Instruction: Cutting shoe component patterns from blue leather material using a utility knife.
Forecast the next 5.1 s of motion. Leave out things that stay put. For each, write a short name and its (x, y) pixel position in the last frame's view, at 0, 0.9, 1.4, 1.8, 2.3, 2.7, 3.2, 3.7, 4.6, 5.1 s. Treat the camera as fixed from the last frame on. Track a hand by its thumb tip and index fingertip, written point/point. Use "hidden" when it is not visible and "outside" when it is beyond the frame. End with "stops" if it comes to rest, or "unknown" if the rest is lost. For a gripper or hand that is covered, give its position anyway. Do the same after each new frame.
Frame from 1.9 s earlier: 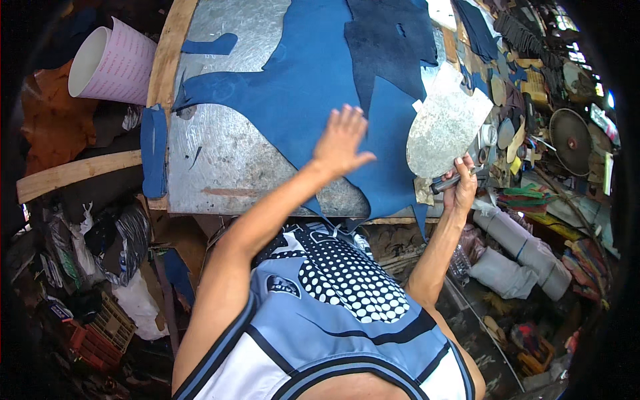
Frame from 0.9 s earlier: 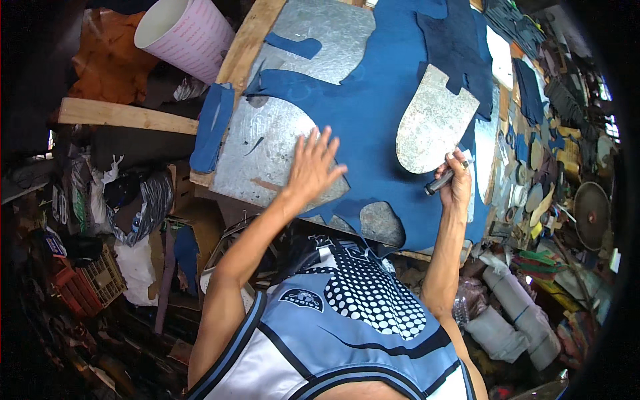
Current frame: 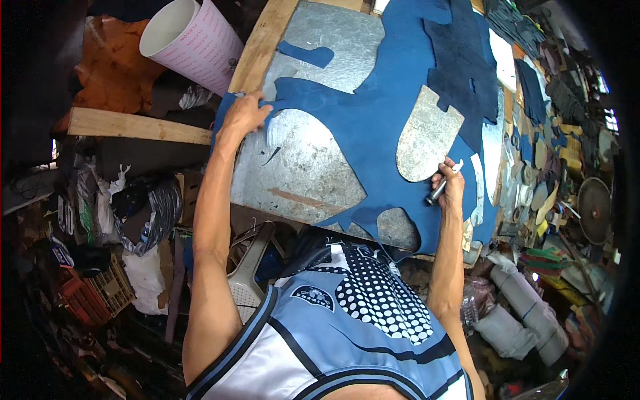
utility knife: (440, 188) (429, 184) (479, 219) (431, 234) (415, 244) (377, 192) (399, 210) (385, 195) (381, 201) (363, 194)
curved metal strip template: (479, 186) (479, 186) (489, 191) (452, 195) (377, 196) (340, 155) (367, 164) (349, 154) (341, 146) (345, 148)
left hand: (272, 106)/(266, 100) (262, 91)/(257, 77) (363, 208)/(358, 183) (392, 222)/(393, 210) (341, 171)/(344, 170) (325, 126)/(322, 116) (337, 167)/(334, 140) (325, 139)/(311, 109) unknown
right hand: (442, 165)/(443, 160) (433, 162)/(433, 157) (475, 206)/(483, 205) (441, 203)/(441, 205) (411, 219)/(417, 208) (366, 192)/(363, 186) (387, 203)/(384, 197) (375, 192)/(369, 185) (373, 197)/(377, 184) (359, 196)/(365, 183)

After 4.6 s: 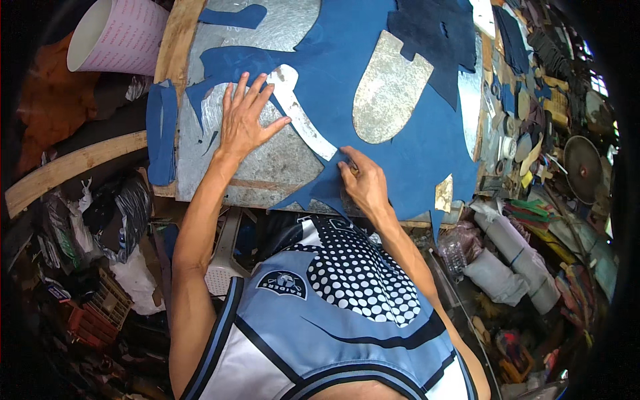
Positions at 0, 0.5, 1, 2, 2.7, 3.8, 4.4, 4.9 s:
large notched U-shaped metal template: (390, 89) (390, 89) (389, 89) (429, 106) (339, 108) (440, 146) (437, 147) (428, 75)
utility knife: (353, 167) (333, 162) (411, 118) (451, 153) (391, 128) (446, 199) (440, 202) (420, 143)
curved metal strip template: (299, 117) (302, 120) (249, 144) (241, 146) stops
right hand: (343, 165)/(346, 149) (328, 166)/(333, 150) (391, 117)/(422, 106) (449, 128)/(456, 114) (378, 111)/(372, 94) (456, 176)/(457, 164) (451, 180)/(454, 168) (430, 118)/(433, 108)

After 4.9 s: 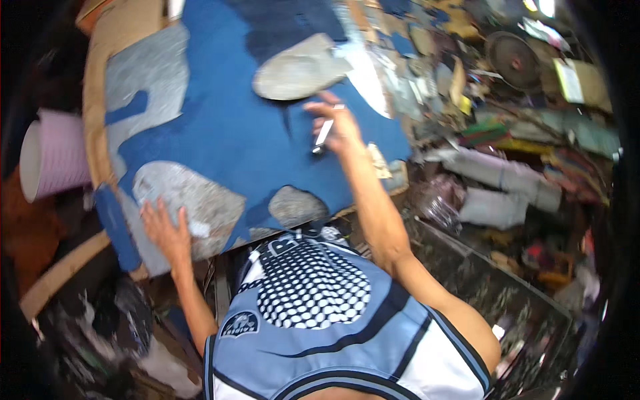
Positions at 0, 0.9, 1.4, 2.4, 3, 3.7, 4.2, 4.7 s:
utility knife: (324, 134) (441, 123) (450, 117) (468, 104) (283, 118) (257, 141) (260, 166) hidden
small rounded metal template: (445, 80) (445, 80) (448, 86) (469, 71) (224, 95) (217, 151) (218, 178) (245, 186)
left hand: (181, 209)/(158, 198) (250, 221)/(231, 198) (245, 233)/(225, 208) (267, 219)/(244, 197) (264, 237)/(253, 223) (234, 181)/(211, 168) (210, 197)/(191, 183) (239, 204)/(224, 187)
right hand: (320, 107)/(323, 96) (441, 100)/(441, 105) (441, 92)/(448, 104) (476, 90)/(473, 88) (256, 100)/(254, 84) (245, 148)/(239, 131) (249, 178)/(241, 163) (288, 174)/(282, 168)

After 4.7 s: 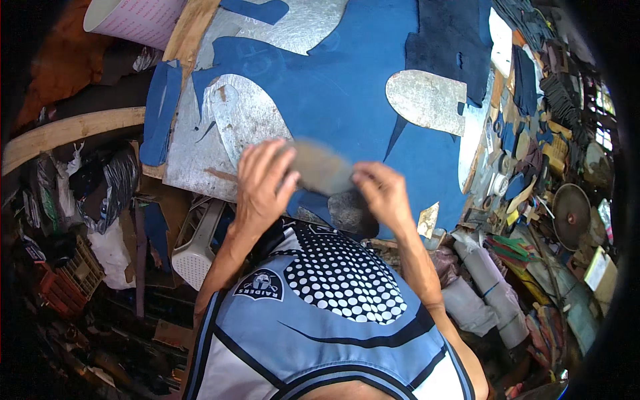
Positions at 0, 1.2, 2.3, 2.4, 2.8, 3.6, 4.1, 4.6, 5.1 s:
utility knife: hidden (347, 129) (357, 118) (356, 118) (356, 119) (336, 145) (308, 134) stops
small rounded metal template: (320, 167) (307, 111) (308, 110) (307, 111) (308, 109) (311, 108) (312, 101) stops
left hand: (296, 175)/(294, 150) (311, 159)/(284, 129) unknown
right hand: (358, 179)/(355, 169) (334, 128)/(334, 105) (350, 126)/(336, 106) (350, 126)/(335, 106) (353, 127)/(339, 107) (338, 153)/(332, 133) (318, 141)/(307, 127) stops

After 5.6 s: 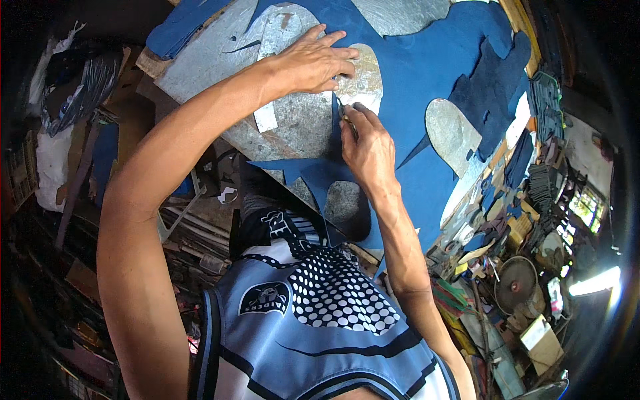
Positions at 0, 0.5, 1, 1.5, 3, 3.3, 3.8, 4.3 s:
utility knife: (346, 118) (348, 134) (354, 140) (369, 136) (384, 115) (403, 83) (339, 87) (339, 86)
small rounded metal template: (360, 80) (359, 82) (358, 85) (359, 86) (358, 85) (356, 85) (365, 100) (364, 99)
right hand: (348, 124)/(349, 109) (348, 137)/(350, 125) (353, 143)/(354, 131) (366, 141)/(362, 129) (393, 118)/(387, 114) (408, 94)/(398, 82) (354, 85)/(345, 81) (360, 82)/(341, 82)

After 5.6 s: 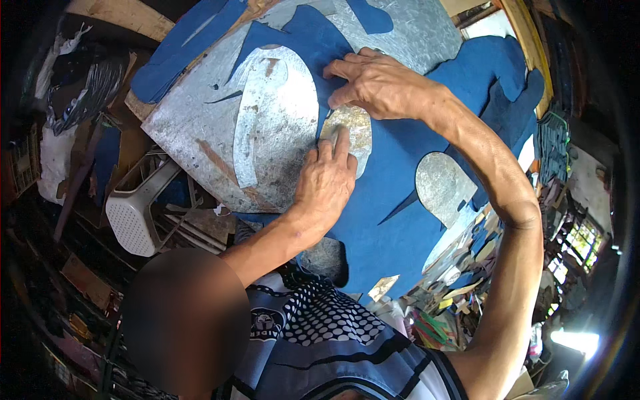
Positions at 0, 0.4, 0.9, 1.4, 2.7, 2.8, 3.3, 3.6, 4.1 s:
utility knife: hidden hidden hidden hidden (371, 100) (373, 102) (375, 106) (376, 109) (373, 118)
left hand: (339, 172)/(339, 159) (335, 167)/(338, 154) (327, 163)/(348, 134) (324, 165)/(348, 134) (323, 166)/(347, 135) (321, 164)/(346, 134) (324, 161)/(348, 134) (323, 159)/(346, 133) (322, 159)/(343, 132)
right hand: (348, 103)/(333, 102) (359, 95)/(341, 95) (360, 95)/(343, 89) (366, 91)/(352, 86) (381, 105)/(369, 93) (381, 110)/(370, 97) (381, 113)/(374, 100) (383, 114)/(374, 100) (380, 123)/(374, 108)

